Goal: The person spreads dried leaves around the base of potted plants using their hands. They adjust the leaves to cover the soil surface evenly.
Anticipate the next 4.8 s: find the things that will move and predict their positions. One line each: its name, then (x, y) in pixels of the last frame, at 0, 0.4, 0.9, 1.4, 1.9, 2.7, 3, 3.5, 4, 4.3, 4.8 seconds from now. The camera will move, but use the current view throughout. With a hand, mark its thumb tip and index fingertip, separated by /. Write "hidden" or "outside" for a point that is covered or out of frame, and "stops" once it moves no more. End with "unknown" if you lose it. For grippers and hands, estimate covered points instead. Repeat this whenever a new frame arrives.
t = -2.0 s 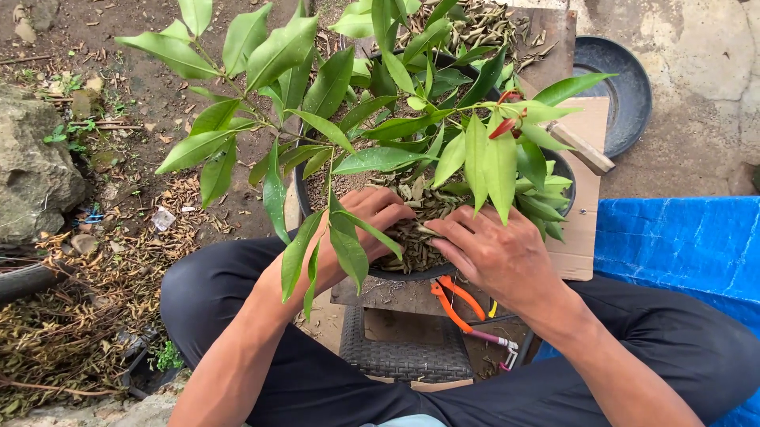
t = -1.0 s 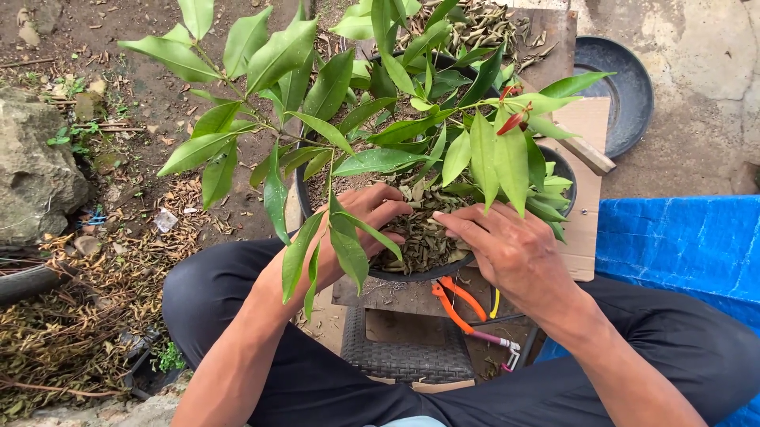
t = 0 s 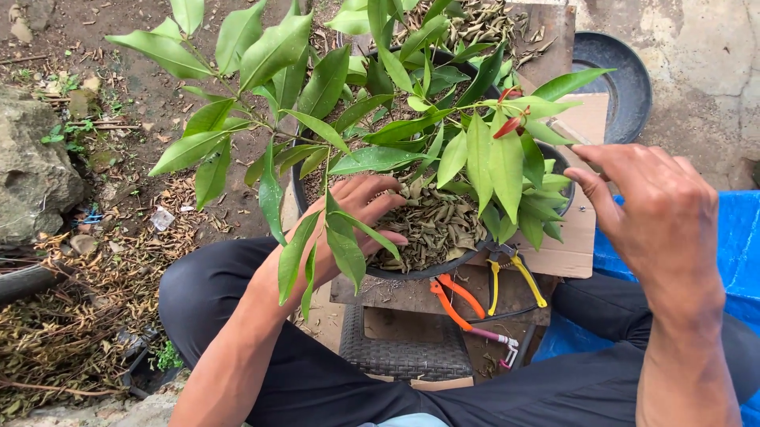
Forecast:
pile of dried leaves: (432, 228) (423, 235) (412, 234) (405, 223) (407, 228) (411, 234) (412, 234) (416, 231) (427, 229) (437, 225) (446, 229)
left hand: (409, 241)/(405, 203) (415, 255)/(422, 202) (394, 265)/(395, 206) (387, 253)/(384, 205) (388, 255)/(383, 207) (406, 245)/(411, 201) (411, 256)/(415, 214) (410, 257)/(407, 226) (415, 249)/(407, 216) (417, 249)/(402, 191) (431, 262)/(423, 199)
right hand: (568, 174)/(582, 158) (436, 247)/(439, 204) (421, 256)/(420, 207) (420, 246)/(417, 208) (419, 245)/(419, 202) (430, 241)/(425, 228) (423, 247)/(422, 222) (431, 243)/(425, 231) (466, 231)/(455, 224) (579, 171)/(573, 167) (564, 174)/(575, 169)

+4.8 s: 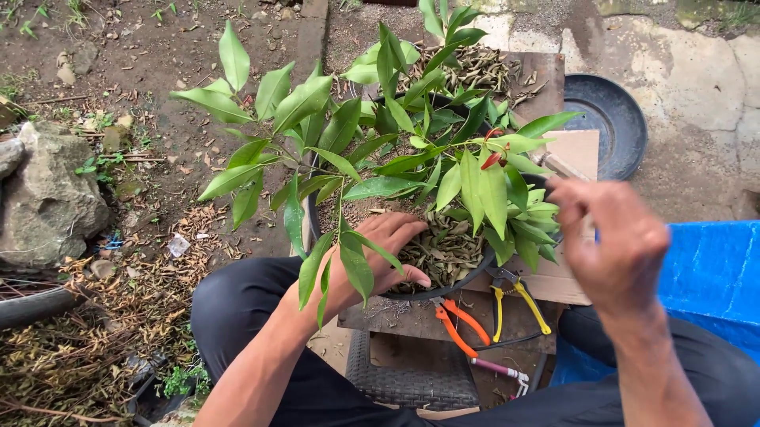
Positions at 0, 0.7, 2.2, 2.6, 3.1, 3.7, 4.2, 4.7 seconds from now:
pile of dried leaves: (443, 250) (419, 251) (407, 245) (408, 243) (412, 248) stops
left hand: (430, 281)/(422, 223) (412, 295)/(411, 227) (399, 268)/(398, 221) (403, 279)/(398, 243) (401, 266)/(400, 232) (399, 263)/(402, 233) (404, 256)/(408, 245) (398, 237)/(412, 235)
right hand: (546, 199)/(555, 195) (432, 251)/(428, 212) (411, 271)/(403, 235) (414, 268)/(407, 254) (424, 270)/(426, 232) (424, 265)/(424, 234) (427, 257)/(423, 233) (428, 261)/(427, 233)

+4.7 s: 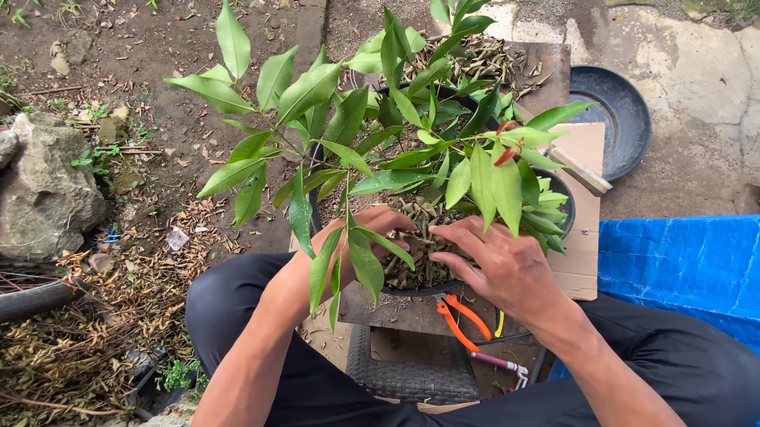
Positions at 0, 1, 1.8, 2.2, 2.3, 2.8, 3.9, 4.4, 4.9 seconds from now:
pile of dried leaves: (420, 243) (419, 239) (430, 244) (443, 244) (444, 243) (440, 243) (416, 245) stops
small dry twig: hidden hidden (447, 251) (567, 183) (565, 188) hidden hidden hidden hidden
left hand: (403, 234)/(417, 232) (401, 241)/(404, 244) (424, 263)/(415, 239) (418, 265)/(423, 217) (424, 271)/(423, 215) (429, 278)/(424, 209) (406, 271)/(406, 233) (402, 288)/(411, 223) (370, 265)/(388, 227)
right hand: (433, 257)/(432, 229) (432, 258)/(429, 245) (453, 253)/(444, 244) (572, 200)/(577, 192) (577, 205)/(579, 193) (501, 263)/(480, 253) (429, 259)/(425, 221) (430, 267)/(420, 221) (426, 270)/(420, 217)

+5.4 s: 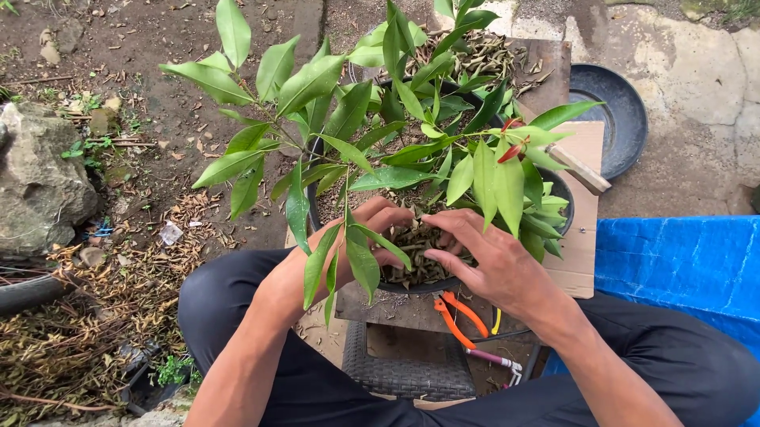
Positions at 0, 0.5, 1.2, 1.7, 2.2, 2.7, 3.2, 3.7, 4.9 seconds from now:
left hand: (411, 265)/(413, 221) (414, 270)/(408, 234) (397, 243)/(395, 227) (401, 247)/(407, 238) (395, 249)/(406, 229) (405, 257)/(412, 229) (406, 256)/(410, 226) (407, 253)/(407, 230) (407, 246)/(405, 214)
right hand: (431, 254)/(422, 215) (426, 254)/(420, 226) (425, 252)/(419, 231) (428, 249)/(424, 239) (428, 252)/(424, 237) (430, 248)/(423, 227) (422, 248)/(419, 217) (426, 253)/(420, 233) (439, 245)/(431, 229)

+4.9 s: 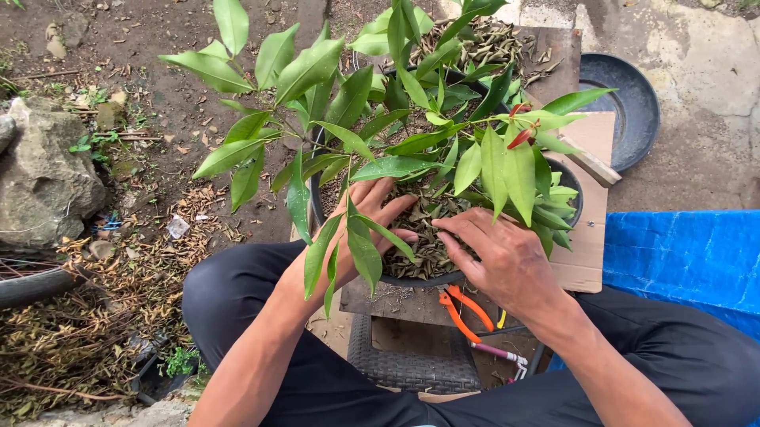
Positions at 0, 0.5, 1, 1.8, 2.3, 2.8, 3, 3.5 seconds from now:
pile of dried leaves: (425, 236) (431, 237) (450, 234) (439, 237) (422, 233) (415, 235) stops
left hand: (411, 238)/(409, 205) (421, 235)/(415, 196) (435, 238)/(423, 206) (432, 239)/(424, 205) (415, 233)/(406, 194) (406, 262)/(405, 207) (399, 245)/(405, 202) (393, 260)/(401, 190)
right hand: (443, 236)/(434, 220) (459, 232)/(452, 223) (556, 205)/(564, 189) (438, 265)/(451, 199) (432, 249)/(439, 199) (427, 262)/(420, 214) (422, 254)/(419, 207) (434, 263)/(420, 207)

